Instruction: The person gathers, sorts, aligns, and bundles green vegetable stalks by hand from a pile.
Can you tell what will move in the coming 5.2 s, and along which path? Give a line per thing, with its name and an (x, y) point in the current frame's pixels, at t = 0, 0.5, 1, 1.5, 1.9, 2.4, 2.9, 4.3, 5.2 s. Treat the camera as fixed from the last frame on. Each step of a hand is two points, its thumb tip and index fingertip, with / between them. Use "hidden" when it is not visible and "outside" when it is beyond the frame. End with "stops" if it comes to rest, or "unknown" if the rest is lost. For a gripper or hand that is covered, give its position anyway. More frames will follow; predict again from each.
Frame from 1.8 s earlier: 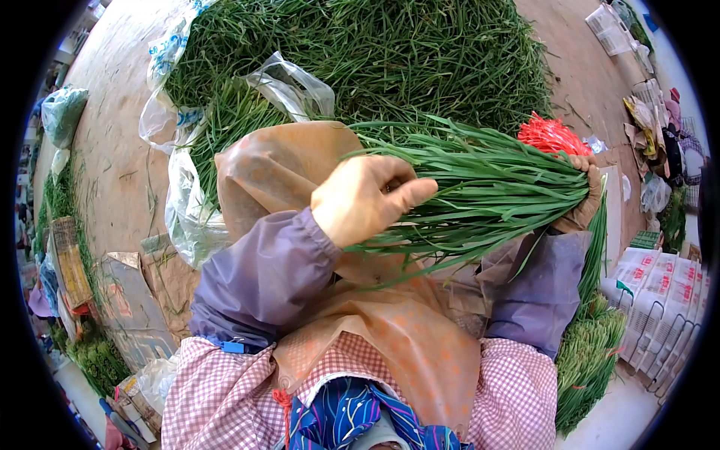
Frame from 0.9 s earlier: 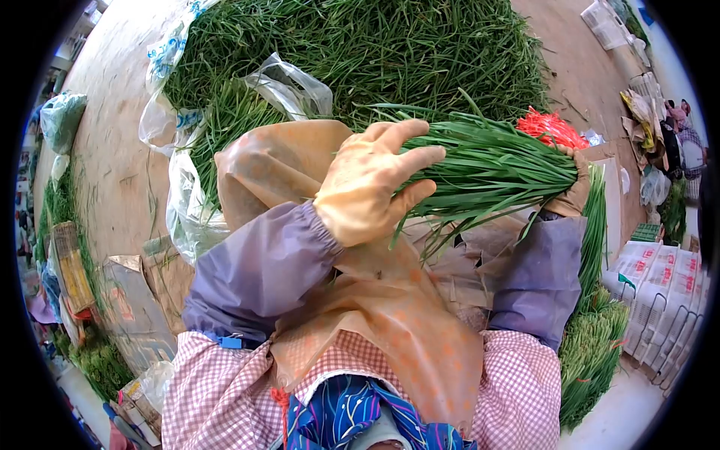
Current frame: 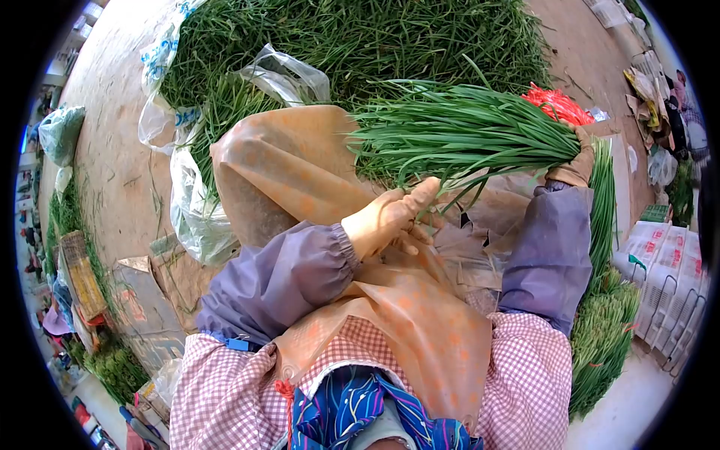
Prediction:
handful of green chives: (472, 133) (480, 132) (485, 128) (489, 122) (488, 139) (494, 167) (532, 214) (516, 197) (546, 165)
left hand: (428, 181)/(429, 204) (370, 167)/(378, 175) (421, 182)/(425, 142) (450, 195)/(450, 169) (378, 174)/(366, 138) (444, 258)/(446, 247) (411, 214)/(409, 203) (363, 112)/(375, 126) (528, 211)/(552, 97)
right hand: (576, 127)/(572, 125) (590, 132)/(585, 131) (595, 134)/(588, 130) (592, 134)/(583, 124) (605, 129)/(608, 124) (629, 183)/(636, 158) (650, 242)/(664, 220) (646, 192)/(648, 177) (564, 127)/(578, 119)

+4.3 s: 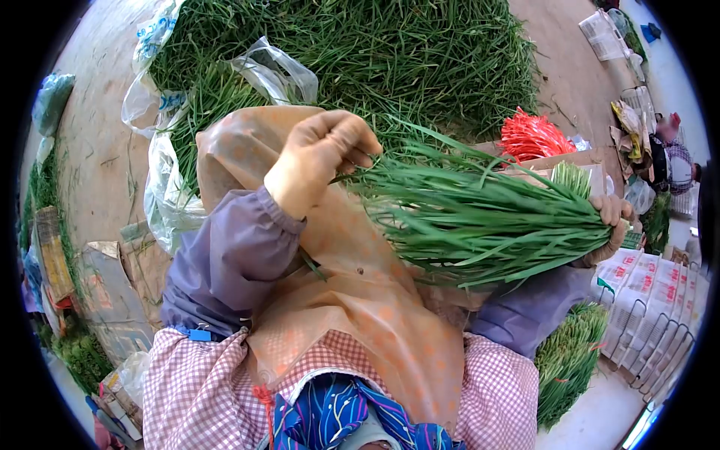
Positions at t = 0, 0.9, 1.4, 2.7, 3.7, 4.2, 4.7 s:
handful of green chives: (495, 219) (530, 196) (622, 275) (599, 238) (601, 242) (574, 272) (568, 256)
single chive leaf: hidden hidden hidden (594, 235) (594, 235) (609, 211) (666, 193)
left hand: (358, 123)/(368, 138) (508, 237)/(545, 132) (476, 248)/(493, 225) (619, 223)/(613, 209) (616, 228)/(612, 212) (604, 274)/(597, 269) (603, 233)/(599, 238)
right hand: (623, 227)/(626, 213) (553, 162)/(567, 155) (696, 277)/(698, 249) (580, 261)/(583, 258) (581, 256)/(585, 251) (629, 227)/(628, 226) (679, 168)/(672, 160)

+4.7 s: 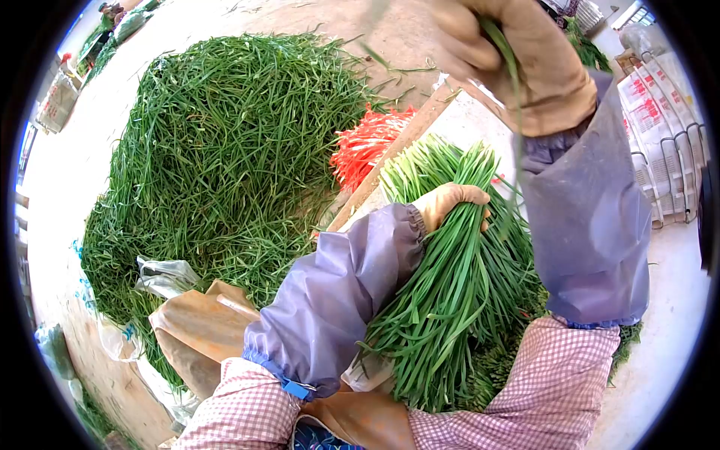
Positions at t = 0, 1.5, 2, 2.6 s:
handful of green chives: (450, 276) (455, 236) (441, 240) (443, 238)
loose bunch of aligned chives: (495, 231) (469, 239) (448, 245) (451, 242)
left hand: (486, 200)/(487, 210) (412, 213)/(380, 208) (421, 216)/(400, 188) (436, 156)/(429, 142)
right hand: outside/(414, 14) (455, 199)/(482, 147) (422, 239)/(453, 176) (420, 181)/(430, 159)

